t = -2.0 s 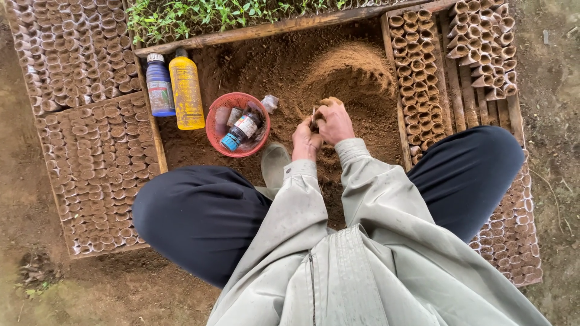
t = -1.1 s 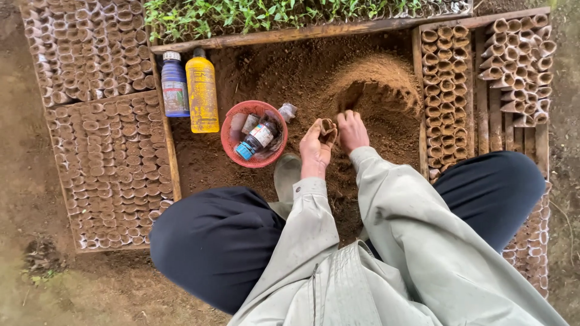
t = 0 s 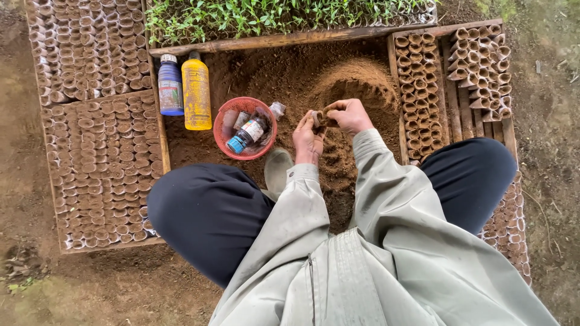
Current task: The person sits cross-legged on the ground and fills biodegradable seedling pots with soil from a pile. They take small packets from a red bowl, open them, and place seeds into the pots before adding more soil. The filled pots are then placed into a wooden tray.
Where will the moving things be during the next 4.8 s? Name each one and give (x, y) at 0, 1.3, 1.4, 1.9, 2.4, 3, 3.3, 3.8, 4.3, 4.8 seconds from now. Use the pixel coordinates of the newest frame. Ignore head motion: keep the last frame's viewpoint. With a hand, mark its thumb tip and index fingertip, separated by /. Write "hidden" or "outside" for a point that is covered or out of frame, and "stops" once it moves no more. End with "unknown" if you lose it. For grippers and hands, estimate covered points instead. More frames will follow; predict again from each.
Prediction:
right hand: (329, 112)/(327, 107) (321, 124)/(324, 114) (320, 127)/(320, 113) (322, 139)/(321, 139) (331, 103)/(330, 102) (322, 111)/(318, 103) (319, 112)/(323, 103) (326, 133)/(334, 122) (332, 131)/(330, 125) (323, 111)/(320, 102)

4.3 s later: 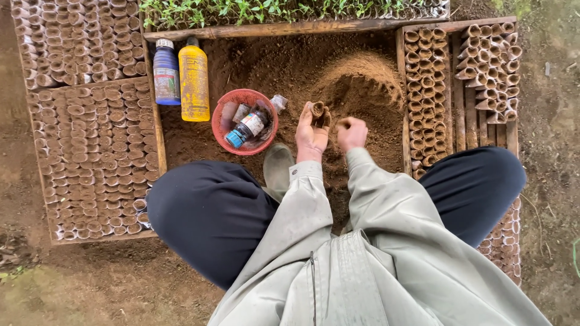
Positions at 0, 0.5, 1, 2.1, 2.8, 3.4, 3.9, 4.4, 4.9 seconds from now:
soil-filled seedling pot: (319, 113) (325, 114) (332, 115) (396, 175) (477, 70) (465, 44) (464, 42) (464, 30) (464, 30)
left hand: (307, 106)/(307, 101) (313, 106)/(312, 100) (322, 110)/(321, 103) (390, 165)/(391, 160) (443, 91)/(439, 87) (428, 74)/(428, 68) (421, 72)/(419, 66) (383, 87)/(383, 82) (338, 107)/(338, 106)
right hand: (336, 128)/(335, 122) (329, 109)/(327, 100) (328, 113)/(334, 108) (401, 172)/(398, 166) (482, 76)/(483, 70) (461, 43)/(460, 43) (459, 43)/(458, 46) (465, 57)/(467, 55) (375, 115)/(371, 123)

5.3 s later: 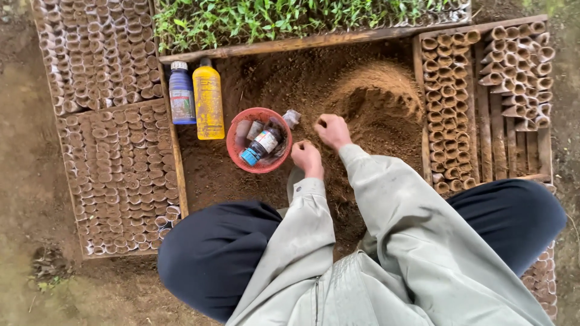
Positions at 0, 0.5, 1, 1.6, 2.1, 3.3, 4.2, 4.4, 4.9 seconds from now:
small translucent seedling pot sleeve: hidden hidden hidden (332, 139) (341, 142) (339, 146) (340, 151) (335, 153) (334, 153)
small folded clear plastic packet: (291, 118) (293, 115) (318, 141) (301, 138) stops
left hand: (305, 140)/(308, 140) (299, 146)/(305, 144) (309, 135)/(311, 138) (308, 148)/(296, 136) (335, 148)/(322, 134) (336, 148)/(330, 133) (336, 149)/(336, 142) (331, 149)/(332, 146) (325, 147)/(324, 145)
right hand: (315, 127)/(316, 127) (295, 120)/(297, 119) (326, 136)/(326, 138) (345, 136)/(345, 141) (354, 141)/(354, 147) (349, 147)/(347, 145) (347, 147)/(344, 146) (348, 147)/(346, 145) (339, 179)/(340, 162)

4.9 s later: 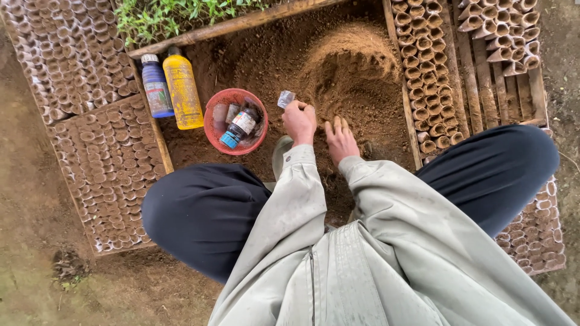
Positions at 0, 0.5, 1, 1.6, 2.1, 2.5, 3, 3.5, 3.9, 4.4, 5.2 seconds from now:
left hand: (309, 107)/(309, 106) (312, 106)/(311, 105) (319, 111)/(317, 106) (315, 108)/(316, 106) (315, 109)/(317, 107) (316, 109)/(319, 106) (321, 104)/(321, 102) (313, 103)/(318, 99) (312, 101)/(314, 97) (297, 104)/(304, 100) (299, 102)/(305, 96)
right hand: (329, 140)/(328, 122) (326, 109)/(327, 108) (323, 109)/(324, 107) (330, 102)/(329, 99) (322, 105)/(320, 101) (331, 104)/(321, 97) (328, 108)/(327, 103) (328, 106)/(328, 100) (326, 103)/(333, 101) (327, 137)/(348, 132) (334, 97)/(333, 96)

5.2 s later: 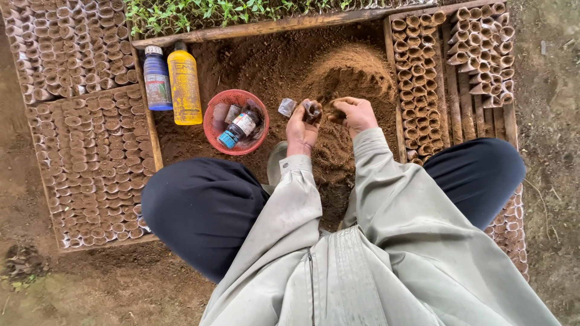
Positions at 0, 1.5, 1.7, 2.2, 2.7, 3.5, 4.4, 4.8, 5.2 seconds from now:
small translucent seedling pot sleeve: (312, 110) (324, 107) (324, 107) (324, 108) (325, 107) (327, 108) (324, 111) stops
left hand: (299, 104)/(305, 98) (315, 102)/(320, 97) (313, 102)/(318, 98) (315, 102)/(319, 97) (317, 100)/(320, 95) (317, 104)/(324, 102) (314, 103)/(322, 102) (309, 106)/(318, 103) (312, 104)/(317, 101)
right hand: (335, 101)/(334, 100) (338, 97)/(329, 97) (338, 97)/(331, 94) (327, 111)/(330, 109) (326, 112)/(329, 107) (325, 114)/(328, 108) (325, 101)/(333, 93) (318, 112)/(321, 109) (316, 117)/(321, 114)

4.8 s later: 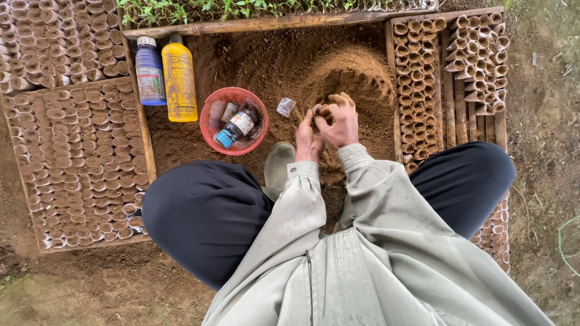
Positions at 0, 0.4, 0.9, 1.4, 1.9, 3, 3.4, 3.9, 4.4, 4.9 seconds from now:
small translucent seedling pot sleeve: (319, 115) (320, 115) (310, 114) (308, 114) (312, 108) (318, 109) (319, 109) (321, 110) (309, 107) (307, 105)
left hand: (307, 109)/(316, 107) (310, 107)/(316, 105) (297, 110)/(305, 105) (293, 107)/(301, 103) (300, 100)/(305, 97) (308, 101)/(311, 97) (308, 103)/(312, 97) (308, 102)/(317, 97) (293, 102)/(305, 96) (295, 100)/(302, 98)
right hand: (318, 117)/(322, 114) (316, 122)/(321, 118) (330, 111)/(333, 105) (315, 111)/(314, 106) (336, 94)/(337, 94) (334, 104)/(327, 97) (337, 107)/(326, 99) (326, 99)/(332, 92) (329, 109)/(336, 101) (312, 121)/(314, 107)

